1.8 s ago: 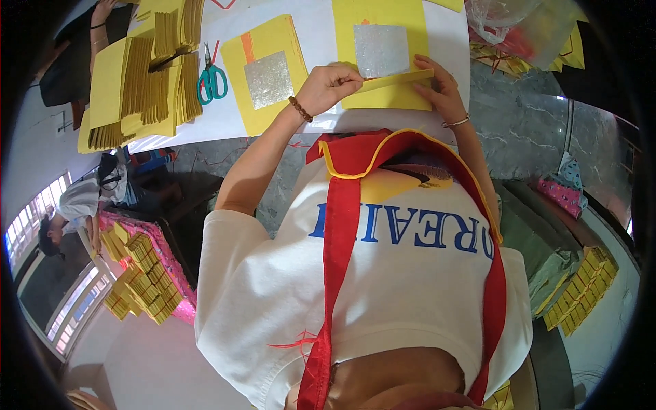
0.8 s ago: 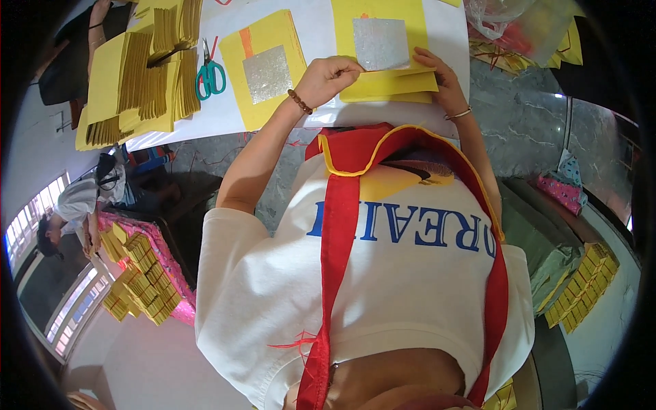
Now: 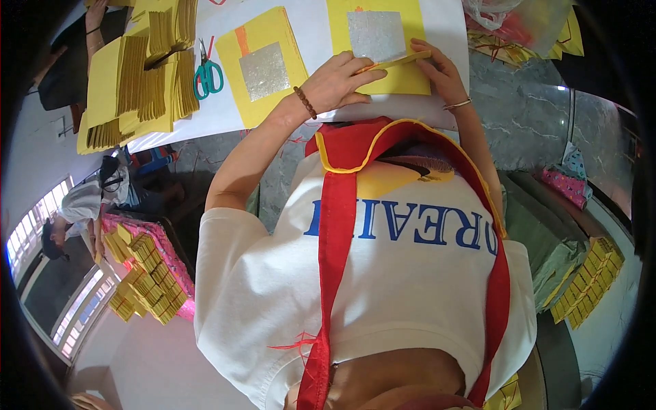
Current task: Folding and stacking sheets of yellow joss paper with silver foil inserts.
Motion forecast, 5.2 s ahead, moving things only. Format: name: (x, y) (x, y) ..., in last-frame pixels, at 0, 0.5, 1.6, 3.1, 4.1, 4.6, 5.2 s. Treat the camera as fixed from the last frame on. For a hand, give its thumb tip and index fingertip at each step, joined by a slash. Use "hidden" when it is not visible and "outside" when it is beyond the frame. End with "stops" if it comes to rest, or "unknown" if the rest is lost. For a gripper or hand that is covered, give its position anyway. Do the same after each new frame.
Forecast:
left hand: (365, 100)/(384, 74) (365, 77)/(375, 68) (365, 95)/(376, 74) (358, 71)/(360, 68) (362, 97)/(381, 76) (358, 76)/(361, 68) (359, 84)/(377, 67)

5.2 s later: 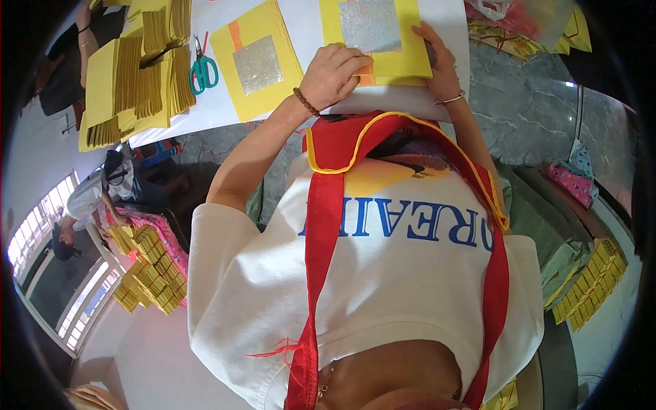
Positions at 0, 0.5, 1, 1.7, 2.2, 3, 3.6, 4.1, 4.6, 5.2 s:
yellow joss paper sheets with silver foil: (372, 28) (371, 22) (378, 44) (370, 38) (368, 39) (370, 30) (371, 35) outside outside outside
left hand: (354, 75)/(372, 57) (337, 57)/(335, 31) (328, 69)/(353, 57) (335, 54)/(331, 57) (333, 52)/(327, 48) (388, 58)/(384, 26) (374, 72)/(381, 41) outside outside outside
right hand: (410, 56)/(411, 34) (415, 61)/(410, 39) (422, 67)/(423, 45) (408, 51)/(418, 32) (405, 46)/(408, 32) (382, 58)/(390, 27) (387, 60)/(389, 33) (436, 54)/(436, 42) (426, 55)/(424, 46) (428, 45)/(430, 30)

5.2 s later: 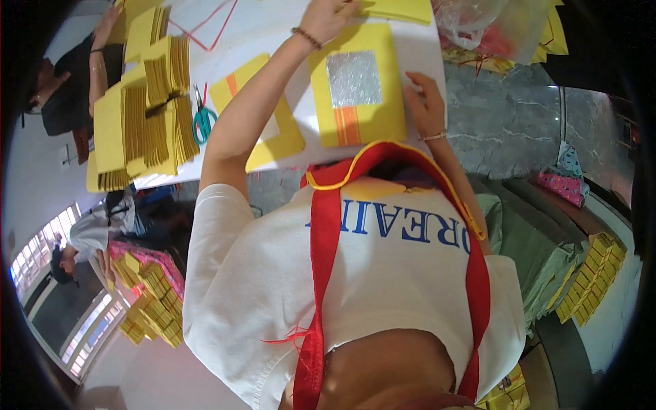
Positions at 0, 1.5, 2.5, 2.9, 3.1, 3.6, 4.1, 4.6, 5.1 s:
left hand: (360, 15)/outside (343, 127)/(351, 111) (340, 119)/(340, 115) (343, 130)/(354, 121) (344, 135)/(360, 128) (343, 137)/(359, 124) (337, 128)/(355, 119) (344, 136)/(356, 124) (347, 128)/(347, 117)
right hand: (409, 90)/(410, 75) (420, 104)/(398, 89) (396, 116)/(393, 98) (395, 114)/(392, 98) (396, 114)/(392, 98) (395, 113)/(393, 95) (396, 120)/(391, 97) (396, 110)/(391, 96) (396, 116)/(394, 96)

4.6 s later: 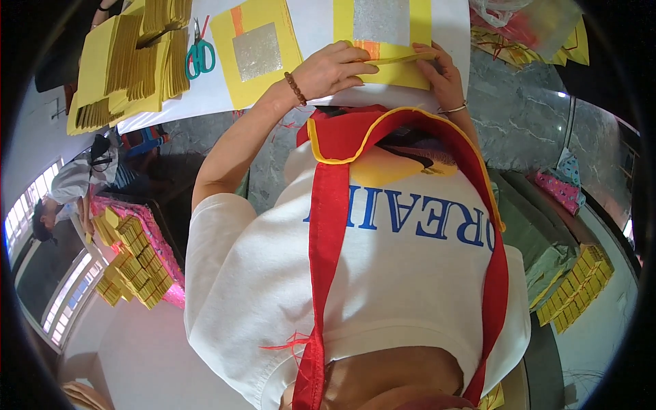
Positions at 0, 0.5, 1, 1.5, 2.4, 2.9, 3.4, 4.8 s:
yellow joss paper sheets with silver foil: (381, 22) (385, 21) (385, 21) (385, 43) (388, 31) (382, 34) (382, 32) outside
left hand: (359, 81)/(375, 69) (363, 72)/(365, 60) (335, 54)/(357, 36) (342, 56)/(337, 53) (363, 26)/(357, 3) (394, 57)/(398, 34) (382, 70)/(397, 44) outside
right hand: (419, 64)/(415, 48) (418, 70)/(419, 49) (425, 71)/(427, 47) (419, 72)/(421, 57) (418, 44)/(427, 35) (395, 81)/(401, 53) (400, 80)/(404, 54) outside

